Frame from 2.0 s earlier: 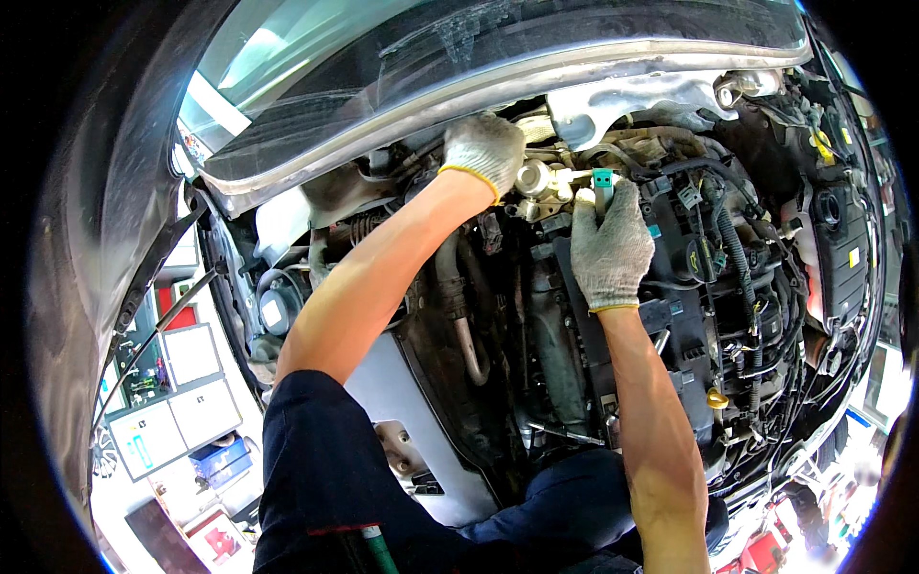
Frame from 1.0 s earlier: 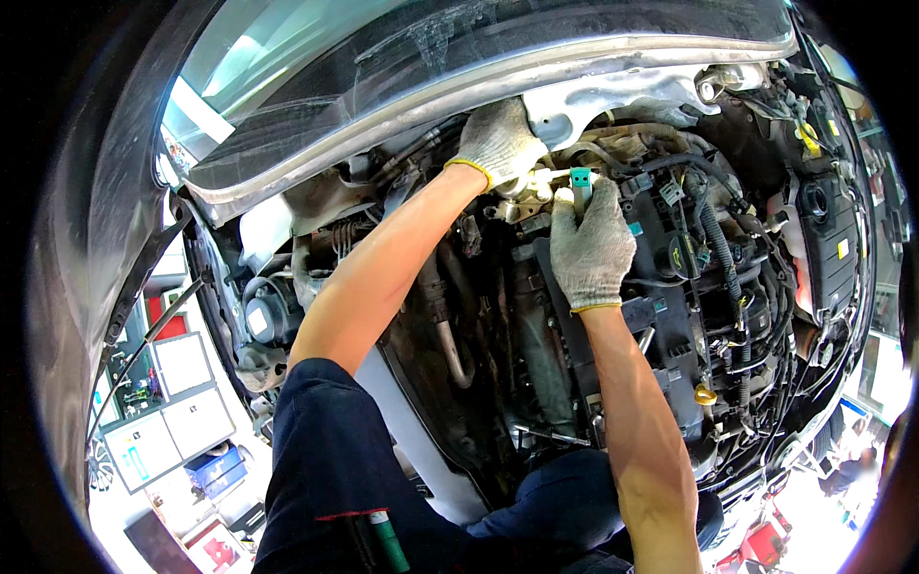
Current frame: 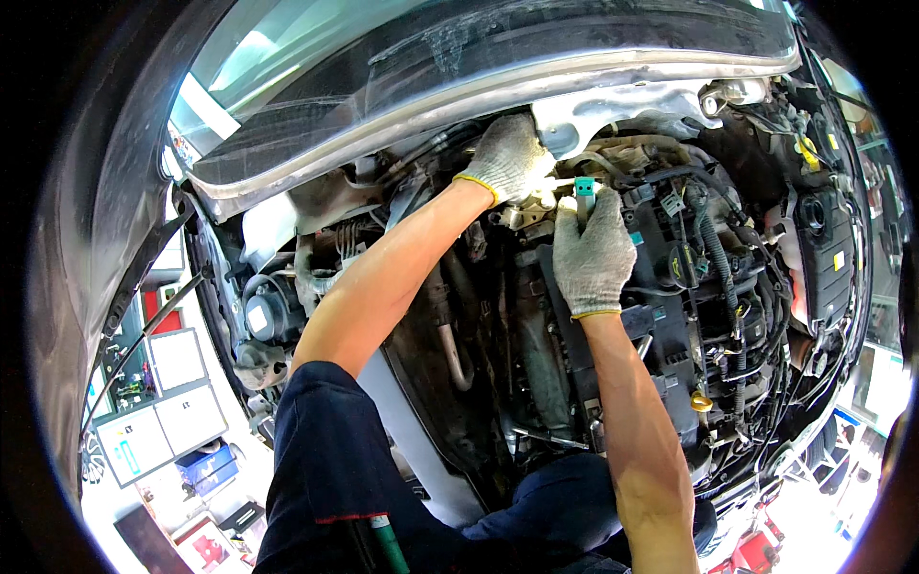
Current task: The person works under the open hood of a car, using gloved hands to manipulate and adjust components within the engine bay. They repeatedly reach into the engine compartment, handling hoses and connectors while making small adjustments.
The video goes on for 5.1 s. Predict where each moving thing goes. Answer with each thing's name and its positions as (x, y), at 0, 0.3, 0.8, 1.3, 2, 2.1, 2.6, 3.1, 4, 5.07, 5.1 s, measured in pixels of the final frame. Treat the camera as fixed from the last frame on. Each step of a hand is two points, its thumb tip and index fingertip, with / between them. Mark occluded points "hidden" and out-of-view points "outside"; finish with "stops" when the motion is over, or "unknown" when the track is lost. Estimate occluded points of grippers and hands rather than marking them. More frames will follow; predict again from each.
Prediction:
green-headed flashlight: (586, 197) (578, 197) (577, 197) (568, 198) (565, 198) (569, 198) (567, 198) (550, 213) (588, 177) stops
small metal wrench: hidden hidden hidden hidden hidden hidden (481, 156) (502, 232) (508, 146) stops
left hand: (559, 149)/(543, 140) (589, 156)/(587, 132) (601, 158)/(647, 112) (610, 153)/(655, 101) (529, 181)/(531, 171) (542, 185)/(536, 170) (471, 186)/(458, 149) (478, 238)/(475, 204) (497, 140)/(493, 143) (486, 136)/(487, 134) (496, 136)/(497, 135)
right hand: (567, 210)/(591, 197) (562, 211)/(587, 196) (557, 213)/(585, 201) (558, 215)/(582, 200) (551, 215)/(573, 198) (558, 213)/(580, 196) (555, 212)/(577, 197) (539, 230)/(521, 209) (607, 196)/(608, 167) (588, 188)/(598, 165) (590, 188)/(601, 165)

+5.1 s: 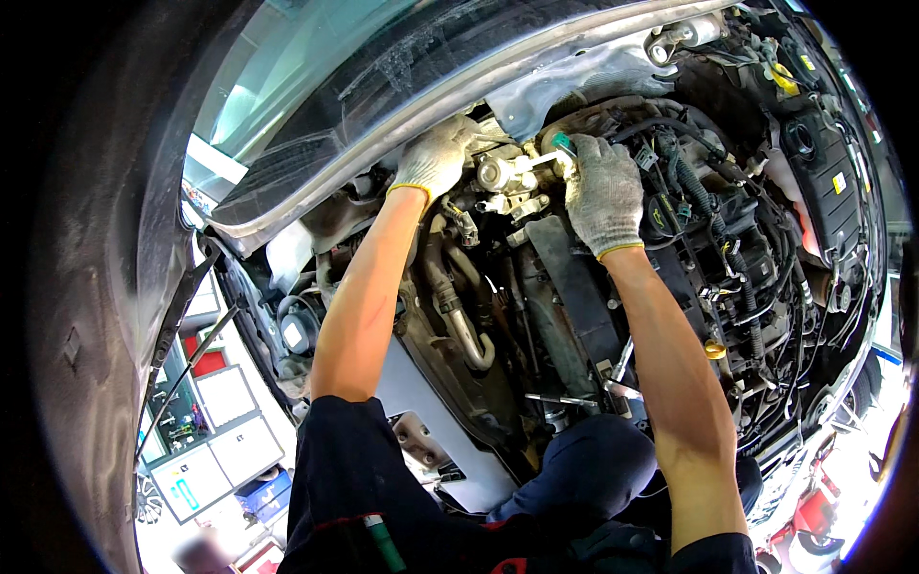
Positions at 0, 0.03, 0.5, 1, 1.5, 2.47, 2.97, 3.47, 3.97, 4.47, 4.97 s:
small metal wrench: (492, 139) (492, 134) (550, 130) (514, 128) (478, 128) (480, 124) (482, 122) (499, 126) (522, 121) (546, 117) (487, 128)
left hand: (473, 134)/(475, 132) (482, 132)/(484, 131) (563, 131)/(552, 109) (541, 139)/(532, 136) (502, 121)/(488, 136) (512, 148)/(505, 135) (509, 121)/(495, 132) (514, 139)/(504, 141) (552, 113)/(571, 80) (545, 124)/(550, 93) (510, 139)/(503, 133)
right hand: (570, 161)/(575, 138) (573, 161)/(578, 138) (589, 168)/(587, 141) (576, 167)/(579, 144) stops

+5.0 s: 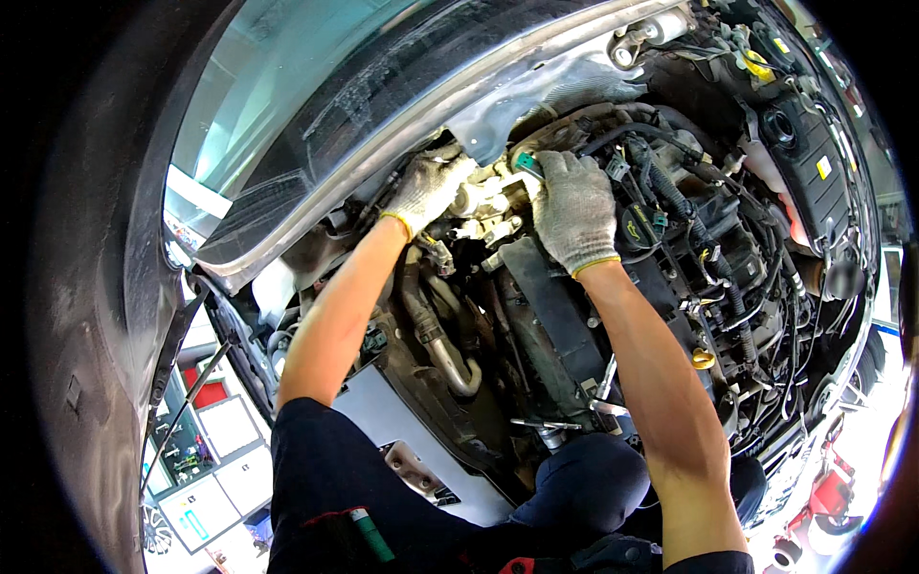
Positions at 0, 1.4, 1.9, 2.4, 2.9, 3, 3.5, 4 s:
small metal wrench: (447, 155) hidden (520, 139) (444, 162) (504, 142) (515, 139) hidden hidden
left hand: (471, 164)/(465, 158) (503, 156)/(493, 133) (517, 141)/(520, 116) (470, 161)/(458, 172) (506, 135)/(510, 118) (514, 133)/(520, 109) (495, 158)/(481, 160) (501, 165)/(484, 154)

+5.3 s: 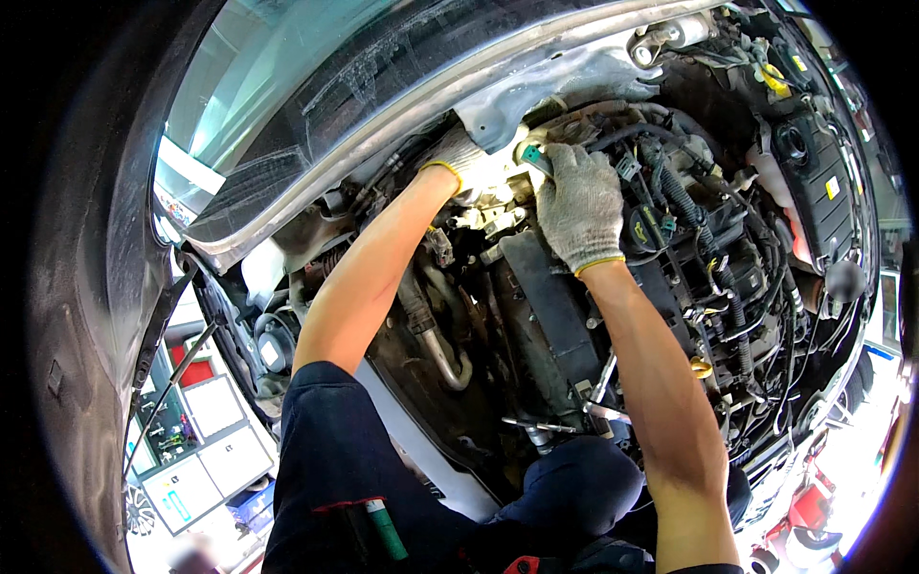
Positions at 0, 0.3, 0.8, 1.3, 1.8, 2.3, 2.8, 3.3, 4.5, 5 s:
left hand: (512, 147)/(513, 115) (479, 151)/(471, 163) (469, 142)/(453, 149) (476, 145)/(458, 137) (499, 134)/(495, 117) (475, 144)/(460, 152) (483, 146)/(473, 146) (463, 145)/(464, 143) (466, 147)/(461, 152) (458, 159)/(453, 164)

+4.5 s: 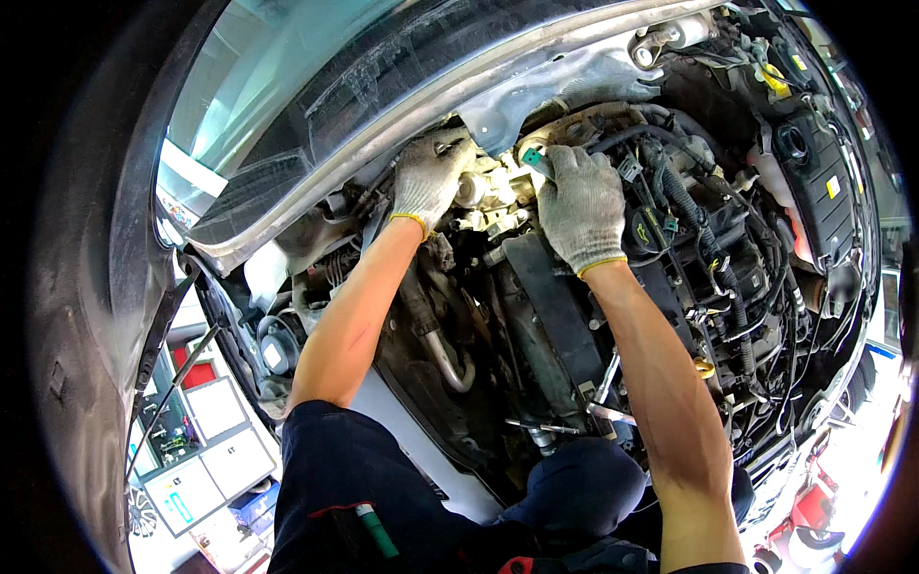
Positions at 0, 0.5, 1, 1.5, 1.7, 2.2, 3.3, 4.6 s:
left hand: (472, 149)/(466, 154) (463, 160)/(458, 165) (470, 152)/(469, 141) (497, 133)/(485, 126) (468, 143)/(457, 145) (462, 159)/(462, 160) (468, 149)/(459, 146) (474, 149)/(471, 152)

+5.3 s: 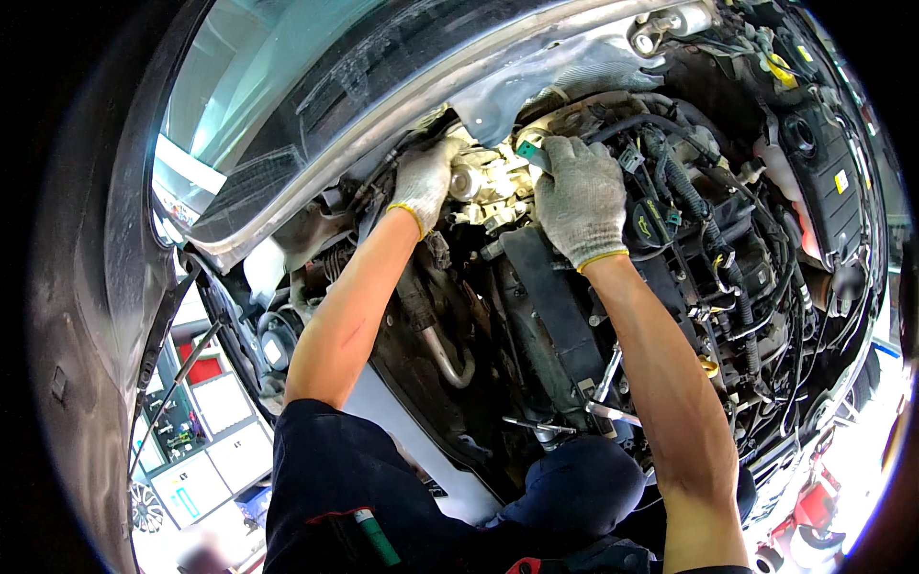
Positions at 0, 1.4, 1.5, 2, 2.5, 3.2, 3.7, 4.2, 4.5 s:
left hand: (459, 137)/(463, 150) (461, 132)/(449, 143) (460, 136)/(448, 147) (465, 152)/(453, 156) (491, 129)/(474, 125) (454, 133)/(442, 140) (453, 138)/(450, 135) (437, 167)/(438, 165) (489, 143)/(483, 124)

